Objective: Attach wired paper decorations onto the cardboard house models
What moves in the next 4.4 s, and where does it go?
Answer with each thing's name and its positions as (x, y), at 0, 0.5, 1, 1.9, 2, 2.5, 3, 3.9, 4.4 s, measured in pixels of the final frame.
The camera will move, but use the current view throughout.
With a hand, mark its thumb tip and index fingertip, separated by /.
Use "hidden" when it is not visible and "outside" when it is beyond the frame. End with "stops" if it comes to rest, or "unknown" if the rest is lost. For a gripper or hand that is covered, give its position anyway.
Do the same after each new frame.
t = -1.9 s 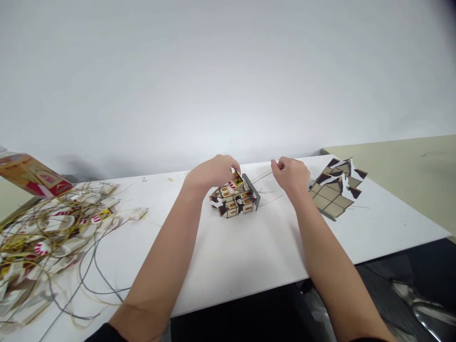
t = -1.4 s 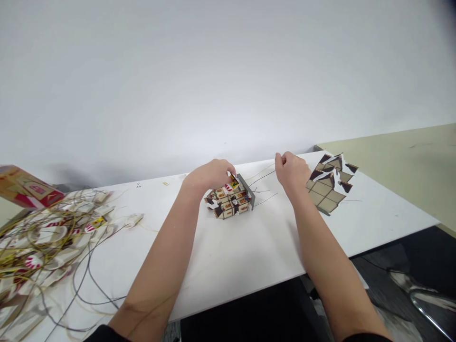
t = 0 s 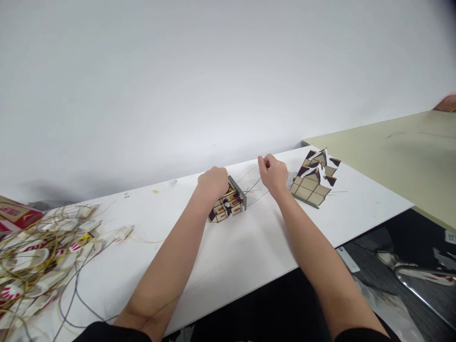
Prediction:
left hand: (221, 189)/(225, 186) (225, 195)/(220, 192) (222, 198)/(220, 190) (223, 192)/(221, 189) (223, 192)/(222, 190) (224, 193)/(221, 189) (224, 193)/(221, 189) (234, 218)/(228, 182) (223, 219)/(221, 181)
right hand: (261, 158)/(264, 167) (240, 171)/(246, 177) (231, 184)/(238, 186) (228, 187)/(238, 187) (228, 187)/(238, 187) (227, 187)/(237, 187) (228, 186)/(238, 187) (245, 165)/(246, 176) (245, 166)/(246, 176)

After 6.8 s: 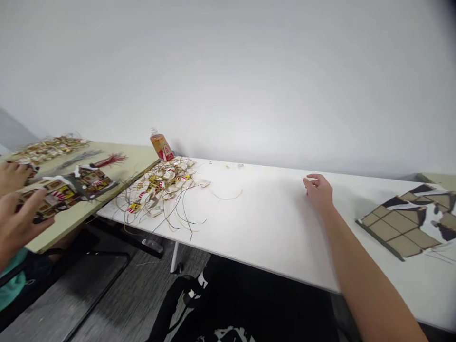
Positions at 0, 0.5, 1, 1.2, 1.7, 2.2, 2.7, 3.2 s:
wired paper decoration with striped awning: hidden hidden hidden hidden hidden (154, 160) (197, 121) (298, 156)

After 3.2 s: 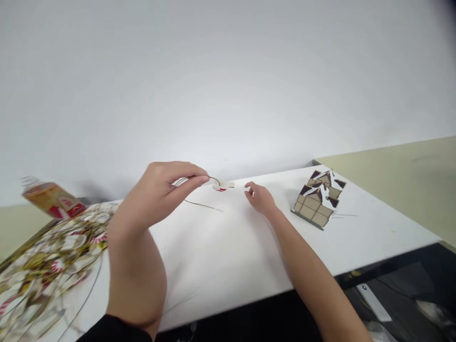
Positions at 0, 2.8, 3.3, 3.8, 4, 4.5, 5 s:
cardboard house model with snowy roof: (314, 206) (295, 134) (247, 179) (234, 195) (232, 195) (228, 193) (230, 188)
wired paper decoration with striped awning: (223, 186) (193, 184) (178, 152) (182, 152) (184, 152) (194, 155) (173, 155)
left hand: (207, 177)/(209, 182) (185, 165)/(190, 172) (156, 133)/(171, 129) (138, 132)/(158, 115) (155, 134)/(172, 118) (177, 140)/(194, 127) (195, 146)/(207, 133)
right hand: (247, 192)/(245, 188) (312, 123)/(336, 99) (256, 150)/(246, 129) (241, 174)/(222, 154) (240, 175)/(222, 153) (243, 173)/(226, 148) (247, 170)/(234, 139)

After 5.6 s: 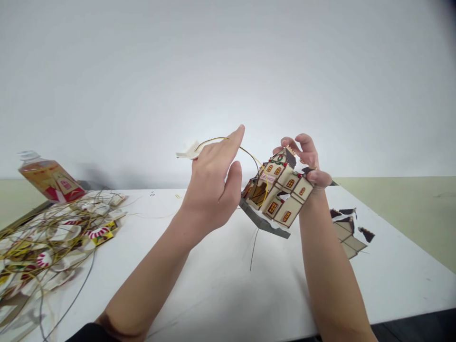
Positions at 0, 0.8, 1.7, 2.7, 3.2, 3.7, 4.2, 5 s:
cardboard house model with snowy roof: (278, 194) (280, 190) (282, 187) (279, 189) (287, 182) (298, 175) (301, 174) (298, 171)
wired paper decoration with striped awning: (189, 151) (184, 146) hidden hidden hidden (246, 159) (240, 160) hidden
left hand: (245, 161)/(251, 128) (276, 179)/(252, 129) (274, 200)/(275, 152) (269, 186)/(258, 157) (266, 169)/(267, 160) (285, 205)/(288, 156) (262, 195)/(279, 156) (239, 192)/(264, 153)
right hand: (311, 177)/(301, 141) (308, 170)/(299, 140) (307, 168)/(297, 139) (300, 170)/(294, 141) (312, 161)/(301, 137) (329, 153)/(322, 131) (332, 150)/(320, 129) (328, 149)/(325, 129)

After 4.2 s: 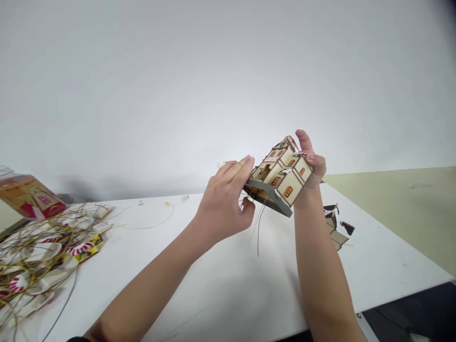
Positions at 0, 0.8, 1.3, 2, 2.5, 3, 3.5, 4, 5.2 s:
cardboard house model with snowy roof: (281, 177) (278, 174) (260, 179) (249, 190) (249, 184) (273, 166) (277, 170) (262, 181) (250, 200)
wired paper decoration with striped awning: (222, 166) hidden hidden hidden hidden (270, 149) (272, 156) (240, 172) (227, 200)
left hand: (245, 199)/(258, 161) (224, 197)/(245, 159) (215, 197)/(227, 196) (218, 194)/(219, 201) (218, 203)/(223, 208) (226, 226)/(232, 224) (212, 220)/(223, 214) (180, 180)/(214, 165) (223, 186)/(236, 189)
right hand: (305, 153)/(295, 133) (302, 152)/(299, 134) (273, 150)/(271, 150) (252, 164)/(252, 172) (260, 160)/(258, 166) (296, 153)/(283, 153) (313, 155)/(304, 140) (300, 164)/(295, 138) (277, 176)/(256, 156)

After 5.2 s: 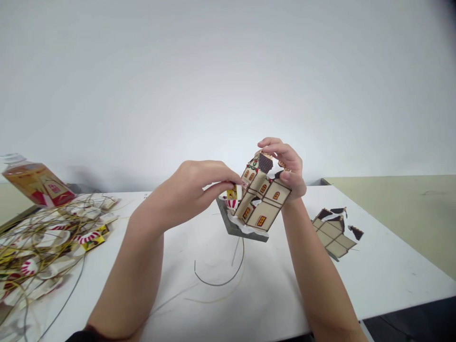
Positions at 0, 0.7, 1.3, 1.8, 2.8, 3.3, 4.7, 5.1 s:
cardboard house model with snowy roof: (256, 199) (257, 189) (258, 191) (257, 191) (261, 189) (266, 187) (250, 204) (240, 179)
wired paper decoration with striped awning: (232, 198) (230, 184) (224, 188) (227, 183) (239, 178) (242, 180) (230, 203) (233, 188)
left hand: (229, 183)/(242, 187) (224, 178)/(232, 178) (228, 198)/(232, 185) (231, 191)/(235, 184) (244, 186)/(245, 179) (247, 193)/(245, 179) (231, 216)/(257, 194) (238, 194)/(244, 174)
right hand: (286, 174)/(264, 154) (298, 180)/(285, 151) (290, 184)/(281, 150) (290, 184)/(278, 150) (298, 184)/(286, 151) (301, 182)/(296, 152) (286, 184)/(266, 153) (265, 153)/(270, 131)

